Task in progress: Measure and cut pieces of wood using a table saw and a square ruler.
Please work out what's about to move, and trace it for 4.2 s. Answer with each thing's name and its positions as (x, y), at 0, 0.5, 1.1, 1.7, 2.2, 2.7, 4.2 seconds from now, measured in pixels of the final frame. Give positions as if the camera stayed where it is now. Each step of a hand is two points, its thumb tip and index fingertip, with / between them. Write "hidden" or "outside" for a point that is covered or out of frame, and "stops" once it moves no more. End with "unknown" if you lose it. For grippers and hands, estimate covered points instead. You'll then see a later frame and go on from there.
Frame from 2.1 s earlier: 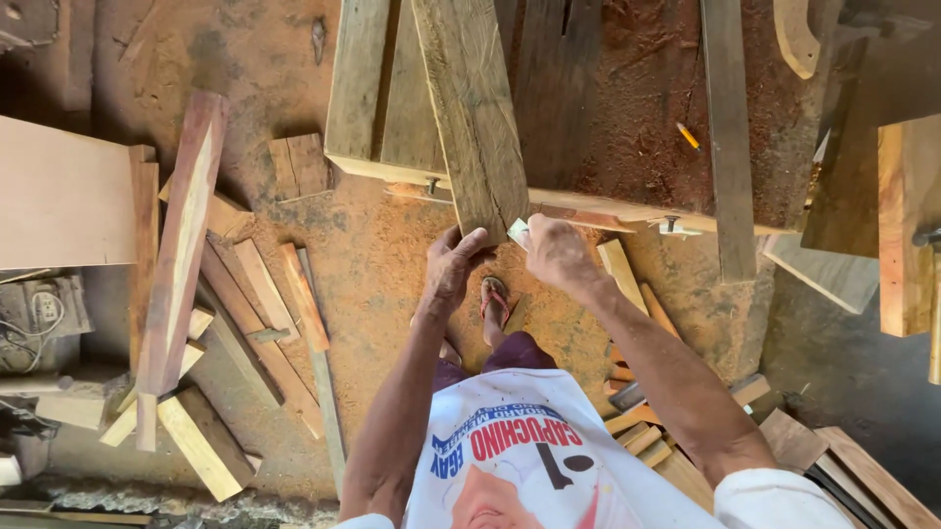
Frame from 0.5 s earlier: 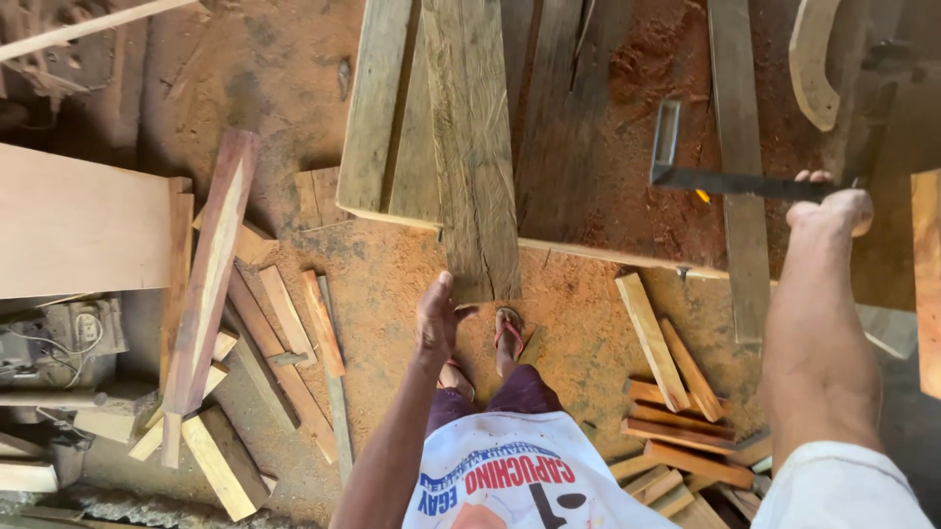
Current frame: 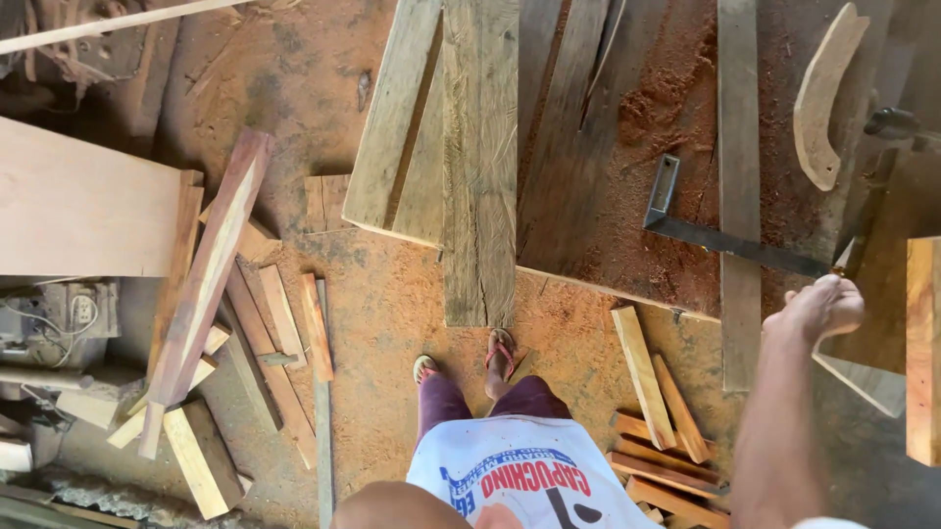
weathered wooden plank: (479, 154) (485, 156) (549, 266) (539, 299) (523, 290) (538, 258) (542, 242)
right hand: (817, 284)/(820, 290) (514, 323)/(507, 302) (602, 380)/(679, 343) (528, 433)/(557, 411) (526, 407)/(535, 391) (543, 375)/(547, 362) (550, 360)/(539, 353)

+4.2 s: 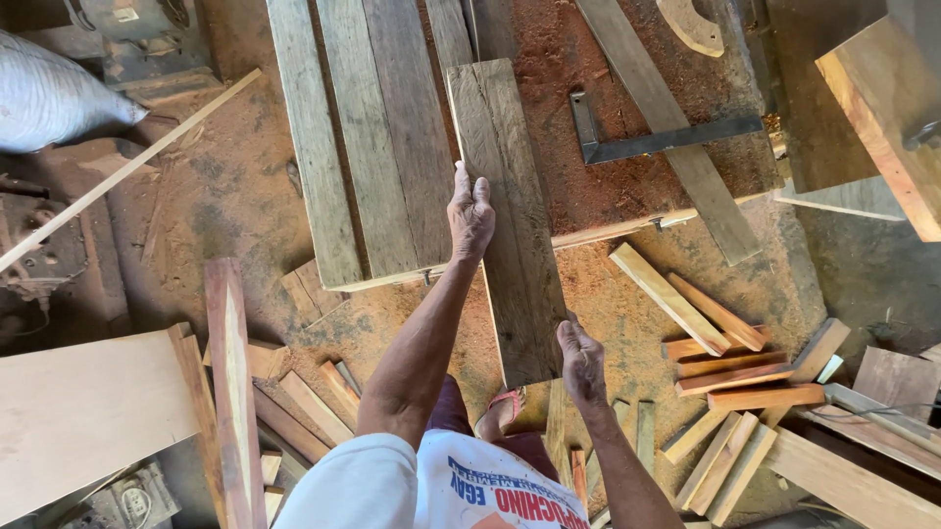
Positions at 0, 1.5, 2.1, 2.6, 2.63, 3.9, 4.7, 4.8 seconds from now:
weathered wooden plank: (509, 223) (508, 214) (506, 202) (507, 195) (506, 195) (512, 221) stops
left hand: (481, 179)/(458, 159) (480, 167)/(457, 147) (480, 155)/(458, 136) (481, 148)/(460, 129) (480, 148)/(460, 129) (485, 182)/(463, 162) stops
right hand: (567, 322)/(555, 321) (565, 310)/(564, 302) (565, 298)/(563, 295) (566, 291)/(560, 308) (566, 290)/(561, 312) (571, 325)/(573, 314) (574, 322)/(572, 311) (573, 322)/(567, 330)

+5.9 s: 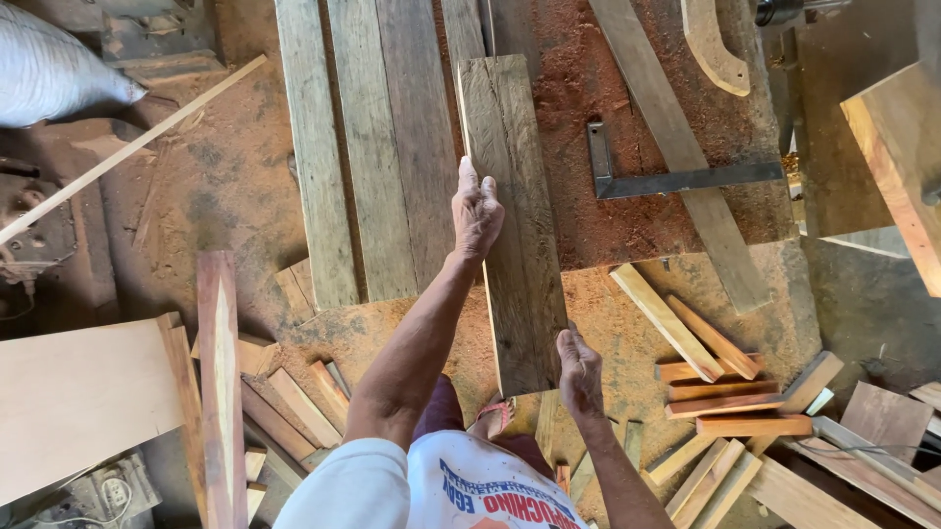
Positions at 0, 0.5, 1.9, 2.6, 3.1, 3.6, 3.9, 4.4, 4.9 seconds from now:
weathered wooden plank: (515, 225) (515, 210) (514, 199) (522, 233) (521, 217) (522, 206) (524, 199) (522, 188) (518, 186)
left hand: (487, 177)/(465, 153) (487, 167)/(464, 142) (488, 153)/(466, 130) (494, 185)/(468, 162) (496, 172)/(472, 148) (497, 160)/(473, 137) (497, 153)/(473, 130) (496, 147)/(471, 124) (491, 143)/(467, 120)
right hand: (566, 332)/(552, 337) (569, 321)/(563, 315) (565, 308)/(568, 290) (575, 337)/(576, 317) (577, 326)/(576, 309) (579, 318)/(577, 302) (580, 311)/(577, 295) (578, 304)/(575, 289) (573, 299)/(576, 280)

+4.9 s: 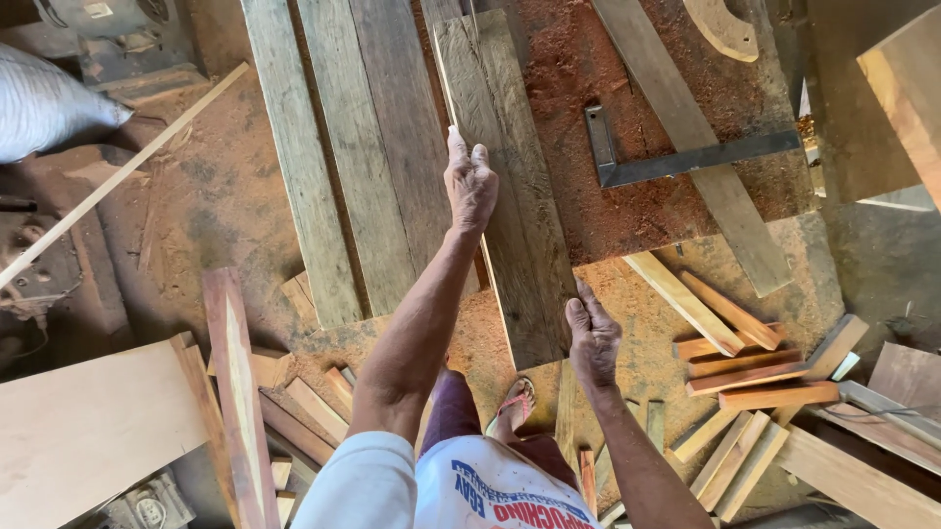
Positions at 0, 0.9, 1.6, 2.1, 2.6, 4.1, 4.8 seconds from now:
weathered wooden plank: (509, 190) (509, 181) (506, 177) (506, 168) (509, 158) (502, 138) (496, 126)
left hand: (477, 145)/(450, 123) (477, 137)/(450, 116) (476, 132)/(449, 110) (476, 124)/(449, 103) (486, 151)/(458, 124) (494, 181)/(468, 157) (488, 166)/(461, 144)
right hand: (574, 303)/(576, 283) (574, 297)/(574, 279) (573, 291)/(573, 271) (573, 282)/(574, 264) (570, 279)/(577, 253) (567, 252)/(570, 225) (563, 236)/(566, 210)

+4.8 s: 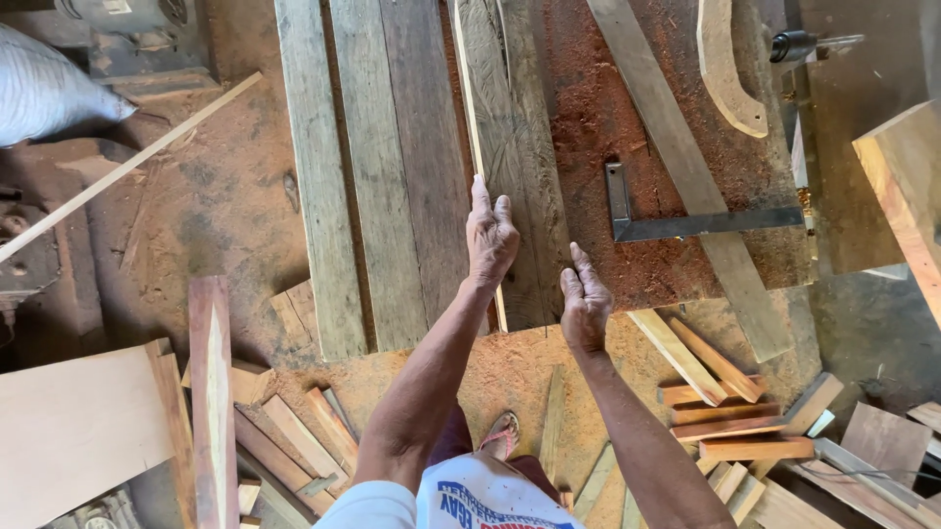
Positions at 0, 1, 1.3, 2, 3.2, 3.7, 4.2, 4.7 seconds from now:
weathered wooden plank: (513, 157) (513, 141) (515, 137) (514, 129) (512, 106) (506, 101) (507, 101) (508, 108)
left hand: (503, 196)/(477, 171) (501, 175)/(475, 150) (501, 170)/(475, 145) (498, 161)/(474, 137) (499, 136)/(474, 113) (495, 133)/(472, 110) (495, 128)/(471, 106) (501, 125)/(474, 100)
right hand: (570, 271)/(575, 245) (568, 254)/(572, 229) (567, 248)/(572, 222) (567, 237)/(572, 211) (565, 214)/(570, 188) (562, 210)/(566, 184) (564, 203)/(568, 178) (563, 249)/(573, 193)

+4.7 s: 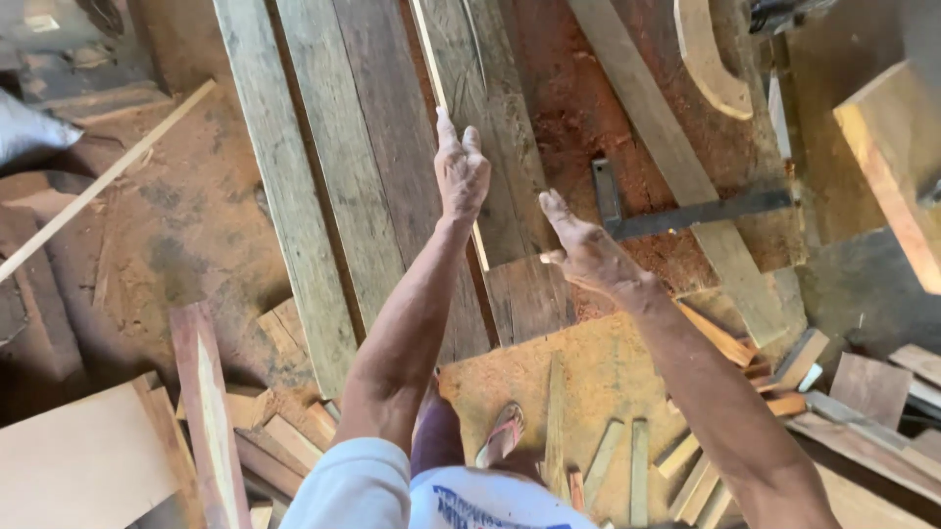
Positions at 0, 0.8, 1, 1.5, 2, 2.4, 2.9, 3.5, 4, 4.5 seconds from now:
weathered wooden plank: (476, 109) (477, 85) (476, 83) (472, 84) (471, 72) (469, 65) (470, 57) (468, 51) (462, 45) (460, 32)
left hand: (470, 127)/(440, 103) (471, 258)/(465, 189) (470, 257)/(466, 187) (463, 245)/(464, 180) (463, 231)/(461, 167) (460, 225)/(461, 158) (461, 212)/(460, 143) (455, 195)/(454, 127) (451, 184)/(449, 117) (450, 171)/(445, 100)
right hand: (547, 250)/(552, 193) (553, 232)/(539, 190) (546, 233)/(539, 190) (549, 229)/(536, 183) (545, 218)/(534, 168) (544, 208)/(537, 162) (542, 195)/(535, 149) (537, 181)/(531, 133) (532, 169)/(526, 120) (530, 154)/(523, 104)

